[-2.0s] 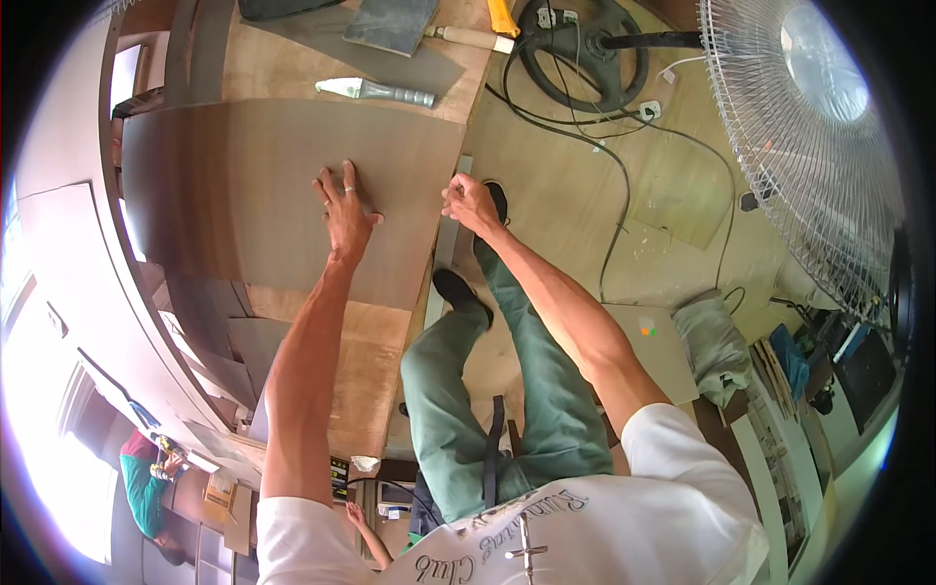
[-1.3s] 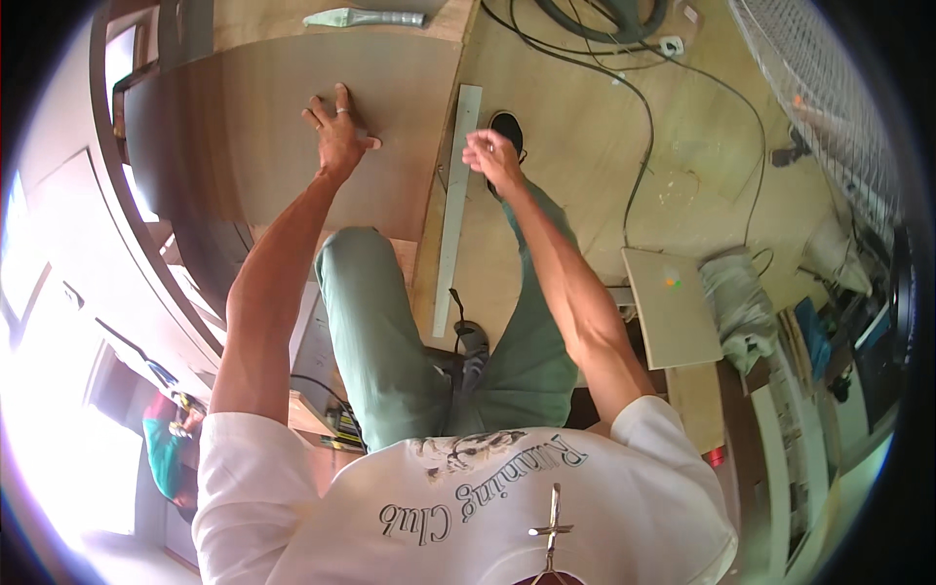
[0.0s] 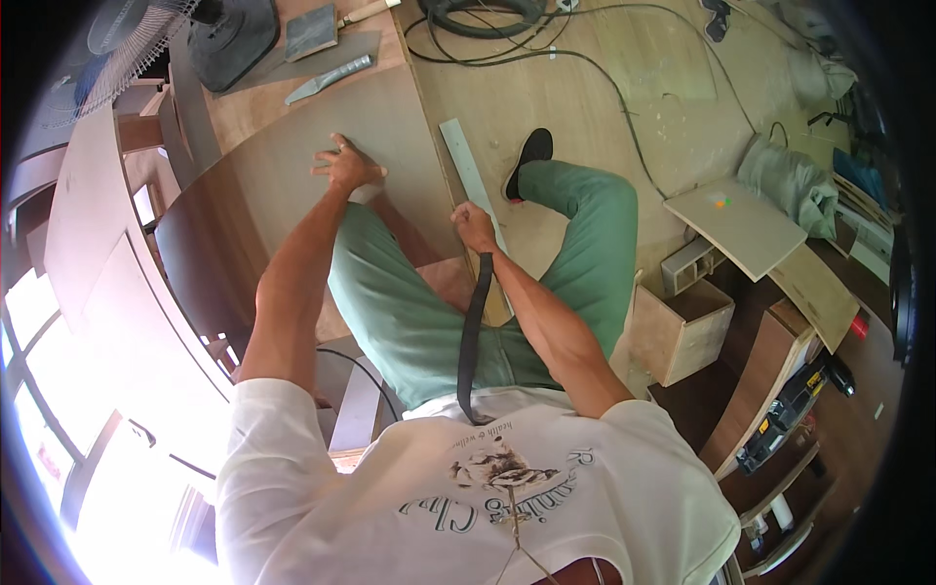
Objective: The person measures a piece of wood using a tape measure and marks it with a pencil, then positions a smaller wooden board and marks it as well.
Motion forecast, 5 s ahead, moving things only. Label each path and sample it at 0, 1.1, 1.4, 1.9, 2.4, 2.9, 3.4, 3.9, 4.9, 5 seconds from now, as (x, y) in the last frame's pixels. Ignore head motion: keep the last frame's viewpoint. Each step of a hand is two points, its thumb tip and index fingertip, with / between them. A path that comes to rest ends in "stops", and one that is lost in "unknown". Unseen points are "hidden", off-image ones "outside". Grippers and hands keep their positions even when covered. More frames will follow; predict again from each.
left hand: (383, 173)/(330, 136) (328, 222)/(313, 214) (308, 299)/(302, 308) (309, 283)/(305, 281) (302, 288)/(306, 289) stops
right hand: (457, 214)/(456, 214) (462, 217)/(462, 218) (469, 211)/(471, 213) (472, 211)/(475, 213) (466, 215)/(467, 216) stops

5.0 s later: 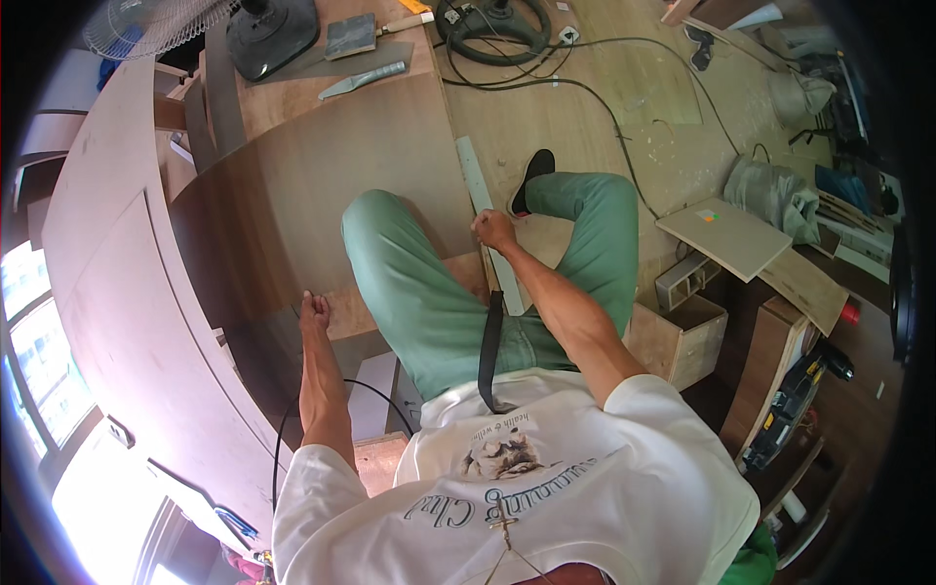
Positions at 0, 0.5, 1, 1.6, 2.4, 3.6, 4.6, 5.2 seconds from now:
metal file with wooden handle: (392, 26) (392, 26) (392, 26) (392, 26) (380, 29) (474, 121) (471, 127) (469, 136)
left hand: (306, 290)/(308, 295) (307, 291)/(309, 296) (310, 291)/(313, 298) (397, 153)/(390, 136) (436, 154)/(435, 105) (434, 140)/(436, 86) stops
right hand: (478, 221)/(476, 225) (477, 225)/(478, 226) (478, 222)/(477, 227) (482, 235)/(490, 237) (385, 33)/(382, 27) (463, 112)/(466, 90) (453, 120)/(452, 118) (452, 128)/(454, 125)

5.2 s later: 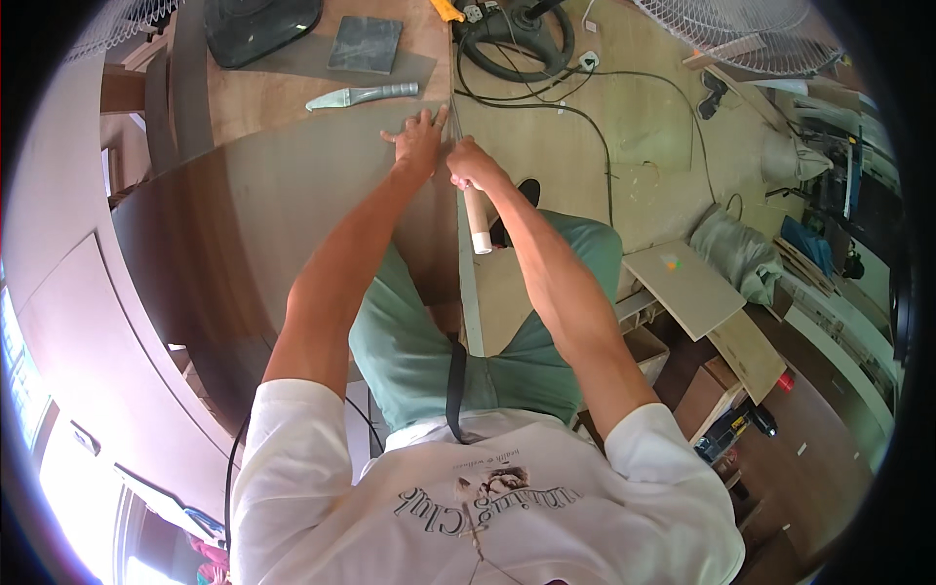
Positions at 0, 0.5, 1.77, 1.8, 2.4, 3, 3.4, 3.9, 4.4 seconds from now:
metal file with wooden handle: (468, 175) (496, 151) (512, 139) (510, 139) (502, 130) (494, 155) (506, 172) (507, 180) (495, 191)
left hand: (427, 170)/(444, 108) (418, 178)/(409, 147) (408, 235)/(376, 192) (407, 235)/(376, 193) (408, 243)/(379, 198) (405, 245)/(377, 200) (403, 249)/(376, 206) (401, 248)/(376, 205) (387, 253)/(362, 214)
right hand: (451, 162)/(454, 158) (472, 139)/(472, 142) (470, 126)/(468, 126) (468, 127)/(466, 127) (464, 127)/(459, 130) (475, 130)/(468, 133) (494, 148)/(493, 136) (497, 154)/(497, 137) (479, 159)/(483, 158)

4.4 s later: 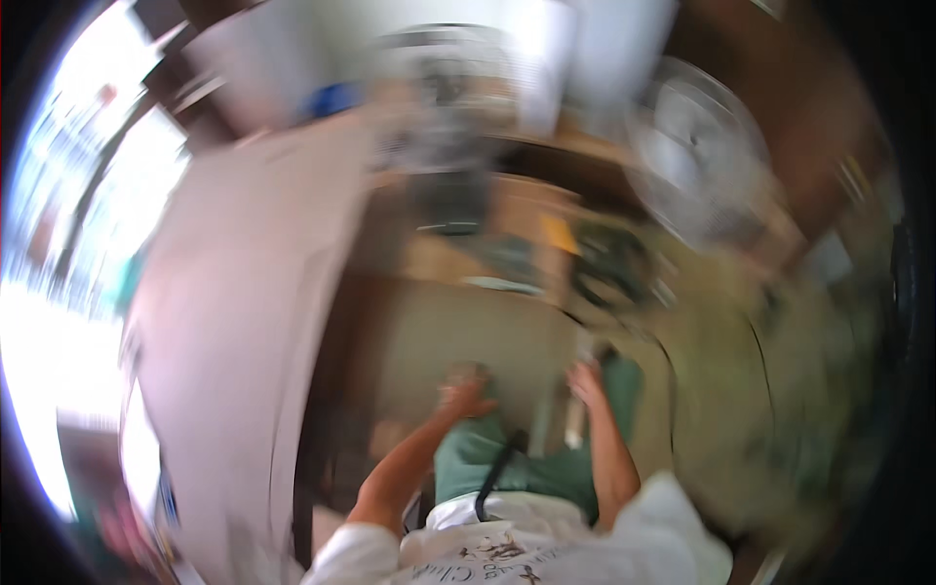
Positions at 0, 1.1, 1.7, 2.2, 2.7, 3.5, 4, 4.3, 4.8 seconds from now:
metal file with wooden handle: (581, 388) (653, 584) (666, 576) outside hidden (592, 362) (611, 409) (595, 415) (570, 408)
left hand: (494, 405)/(487, 373) (477, 346)/(474, 348) (480, 351)/(484, 351) (484, 351)/(485, 349) (484, 352)/(482, 349) (518, 398)/(516, 384) (508, 405)/(510, 394) (438, 441)/(436, 435) (396, 515)/(388, 516)
right hand: (575, 362)/(578, 363) (680, 581)/(678, 582) (695, 573)/(695, 573) outside unknown

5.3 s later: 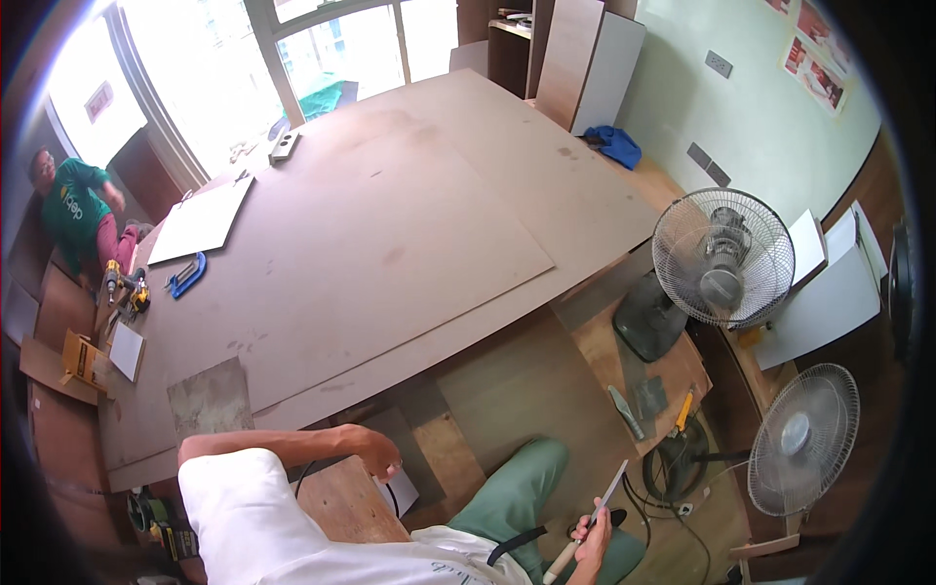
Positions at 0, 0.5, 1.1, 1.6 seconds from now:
metal file with wooden handle: (589, 524) (596, 514) (645, 454) (669, 454)
left hand: (381, 481)/(380, 478) (390, 496)/(398, 498) (398, 507)/(410, 498) (504, 558)/(508, 537)
right hand: (606, 509)/(599, 502) (615, 496)/(606, 489) (656, 430)/(642, 425) (672, 427)/(657, 426)

